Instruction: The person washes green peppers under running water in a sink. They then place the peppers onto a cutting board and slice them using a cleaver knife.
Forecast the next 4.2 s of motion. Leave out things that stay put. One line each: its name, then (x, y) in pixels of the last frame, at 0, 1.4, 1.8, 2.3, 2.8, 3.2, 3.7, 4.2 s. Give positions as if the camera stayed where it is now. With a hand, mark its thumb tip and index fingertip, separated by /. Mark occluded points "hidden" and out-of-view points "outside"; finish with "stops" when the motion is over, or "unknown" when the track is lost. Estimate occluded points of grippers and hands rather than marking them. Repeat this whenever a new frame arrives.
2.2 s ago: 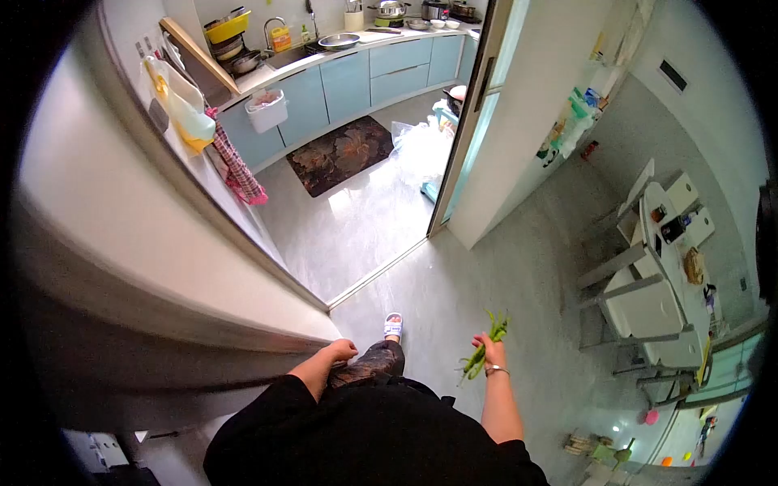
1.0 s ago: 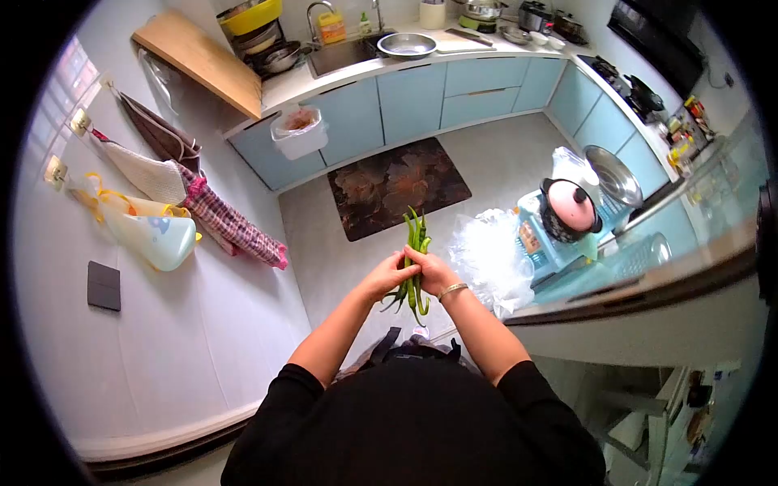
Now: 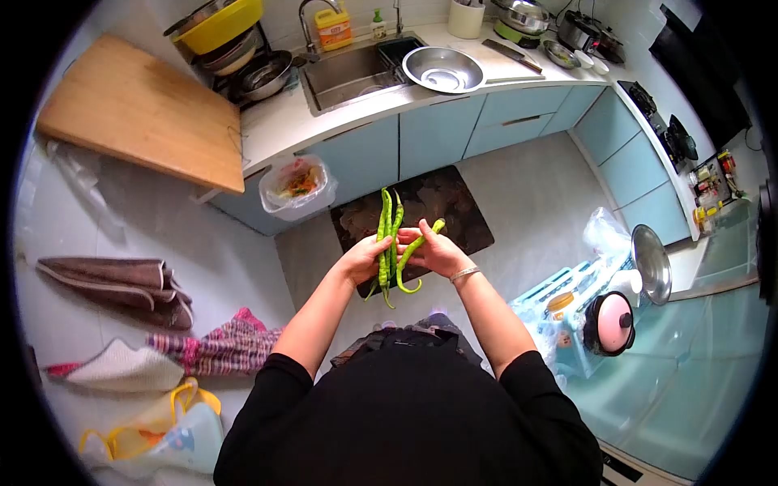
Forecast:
bunch of long green peppers: (390, 247) (355, 77) (343, 76) (358, 57) (356, 45) (343, 45) (346, 49) (350, 45)
left hand: (391, 235)/(405, 238) (360, 72)/(365, 77) (340, 68)/(350, 71) (362, 65)/(354, 65) (327, 43)/(321, 40) (313, 59)/(304, 54) (340, 34)/(348, 40) (335, 34)/(347, 38)
right hand: (422, 219)/(398, 232) (386, 64)/(380, 66) (363, 57)/(361, 62) (353, 55)/(352, 63) (349, 38)/(347, 44) (339, 37)/(337, 40) (336, 40)/(333, 44) (342, 41)/(345, 47)

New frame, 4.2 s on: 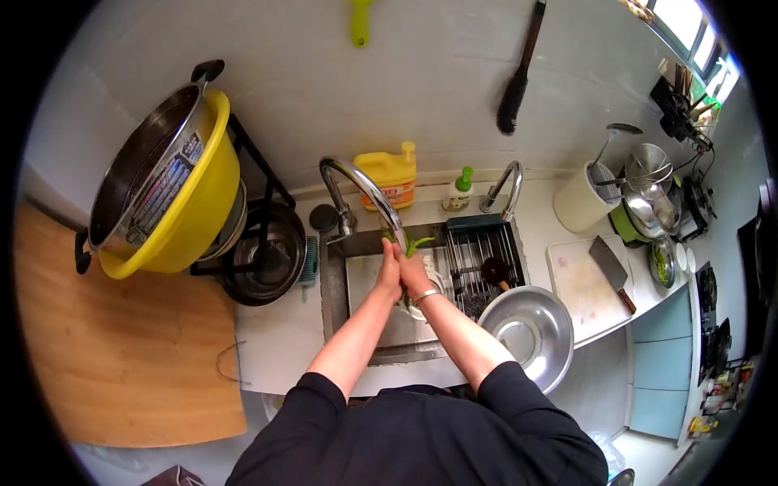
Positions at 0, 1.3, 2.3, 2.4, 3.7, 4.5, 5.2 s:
bunch of long green peppers: (406, 258) (410, 257) (402, 253) (393, 252) (398, 279) (407, 277) (410, 248)
left hand: (383, 239)/(405, 235) (386, 237)/(396, 242) (398, 257)/(391, 243) (391, 257)/(382, 245) (397, 246)/(402, 253) (395, 232)/(407, 233) (398, 264)/(399, 265)
right hand: (393, 246)/(398, 243) (420, 241)/(410, 250) (395, 246)/(387, 247) (399, 246)/(384, 246) (391, 283)/(396, 263) (397, 281)/(399, 283) (399, 244)/(401, 235)

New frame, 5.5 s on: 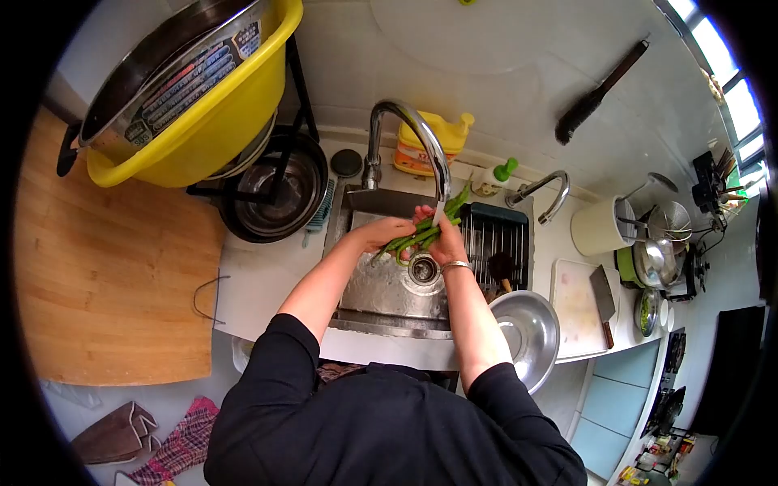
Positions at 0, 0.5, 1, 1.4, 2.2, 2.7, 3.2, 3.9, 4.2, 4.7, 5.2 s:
bunch of long green peppers: (425, 231) (435, 230) (437, 229) (474, 221) (438, 243) (426, 255) (451, 242) (440, 254) (431, 259) (432, 257) (440, 251)
left hand: (416, 226)/(418, 241) (409, 229)/(419, 236) (414, 256)/(415, 249) (402, 248)/(405, 249) (363, 179)/(357, 177) (395, 242)/(392, 256) (406, 285)/(391, 287) (253, 357)/(259, 355) (284, 316)/(285, 309) (419, 267)/(415, 259) (435, 253)/(439, 243)
right hand: (438, 205)/(430, 209) (447, 205)/(442, 211) (449, 206)/(441, 213) (487, 201)/(478, 210) (436, 216)/(434, 234) (425, 230)/(423, 245) (445, 223)/(445, 236) (442, 234)/(437, 246) (443, 233)/(435, 248) (430, 244)/(422, 244) (441, 249)/(430, 236)

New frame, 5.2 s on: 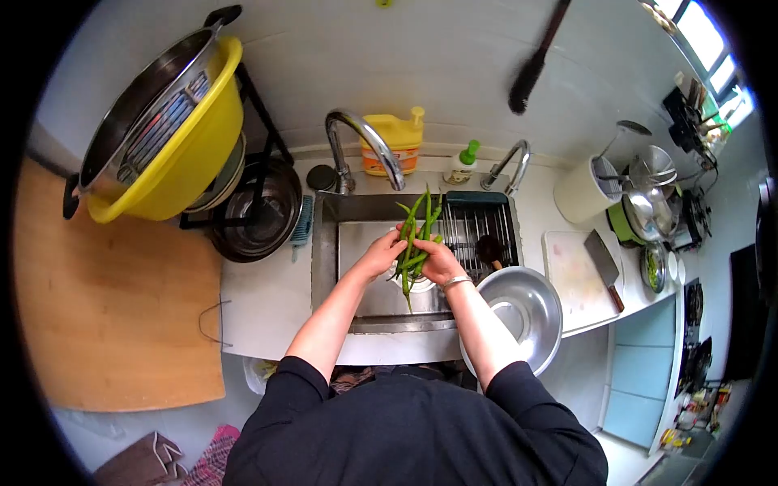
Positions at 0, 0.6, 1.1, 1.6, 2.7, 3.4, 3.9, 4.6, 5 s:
bunch of long green peppers: (415, 241) (423, 242) (431, 238) (431, 239) (423, 248) (410, 244) (390, 239) (417, 258) (408, 262)
left hand: (410, 243)/(413, 234) (409, 220)/(409, 221) (406, 221)/(407, 215) (412, 235)/(420, 219) (406, 245)/(419, 237) (398, 227)/(401, 236) (406, 220)/(405, 218) (416, 261)/(430, 253) (411, 258)/(419, 251)
right hand: (414, 238)/(402, 228) (434, 238)/(422, 233) (430, 241)/(419, 237) (429, 238)/(418, 240) (417, 240)/(409, 245) (431, 235)/(423, 245) (451, 232)/(438, 239) (446, 226)/(422, 238) (453, 226)/(426, 234)

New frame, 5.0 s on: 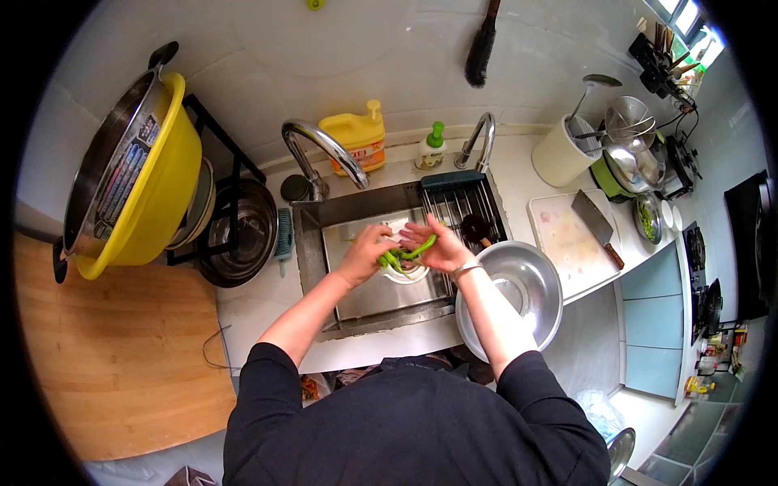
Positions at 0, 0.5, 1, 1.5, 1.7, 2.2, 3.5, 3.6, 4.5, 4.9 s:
bunch of long green peppers: (389, 258) (372, 251) (376, 259) (403, 268) (424, 264) (353, 264) (601, 273) (609, 276) (594, 252) (607, 255)
short green pepper piece: (421, 248) (426, 242) (423, 239) (441, 261) (450, 264) (445, 276) (592, 375) (599, 376) (625, 358) (627, 311)
left hand: (392, 253)/(398, 244) (383, 236)/(388, 234) (387, 234)/(389, 236) (421, 246)/(410, 255) (436, 261)/(432, 262) (369, 247)/(365, 248) (585, 267)/(590, 257) (600, 268)/(602, 263) (576, 261)/(587, 232) (612, 297)/(611, 295)
right hand: (429, 213)/(404, 226) (417, 228)/(418, 231) (413, 237)/(411, 244) (441, 255)/(430, 255) (445, 267)/(434, 265) (438, 296)/(438, 292) (588, 376)/(589, 370) (596, 378)/(597, 372) (624, 358)/(623, 351) (628, 311)/(625, 306)

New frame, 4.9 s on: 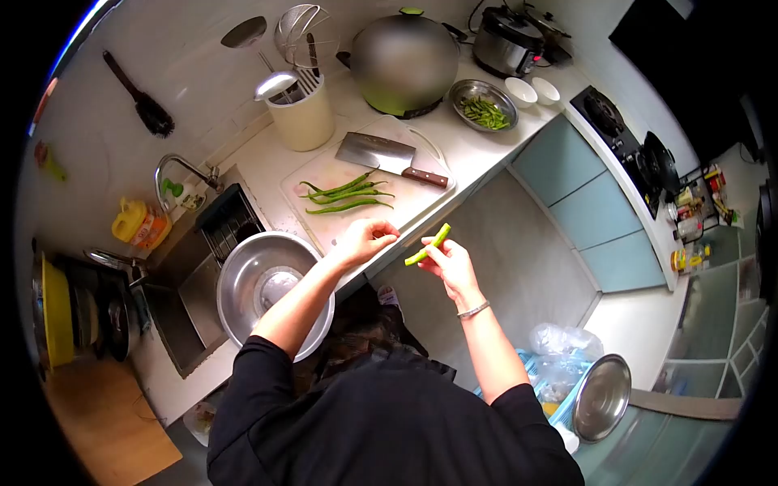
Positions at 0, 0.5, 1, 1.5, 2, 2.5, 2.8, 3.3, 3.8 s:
bunch of long green peppers: (346, 194) (345, 190) (331, 171) stops
short green pepper piece: (428, 247) (429, 193) (417, 176) (360, 208) (361, 174) (394, 198) (387, 200) (383, 205) (382, 206)
cleaver with wooden handle: (385, 157) (385, 157) (385, 157) (382, 155) (416, 139) (411, 182) (416, 191) stops
left hand: (392, 239)/(394, 237) (359, 203)/(349, 166) (391, 180)/(379, 160) (362, 213)/(362, 215) (360, 180)/(358, 177) (391, 206)/(389, 198) (402, 207)/(399, 199) stops
right hand: (427, 247)/(423, 240) (425, 193)/(425, 194) (414, 176)/(415, 179) (422, 186)/(420, 164) (449, 148)/(452, 143) (459, 183)/(463, 178) stops

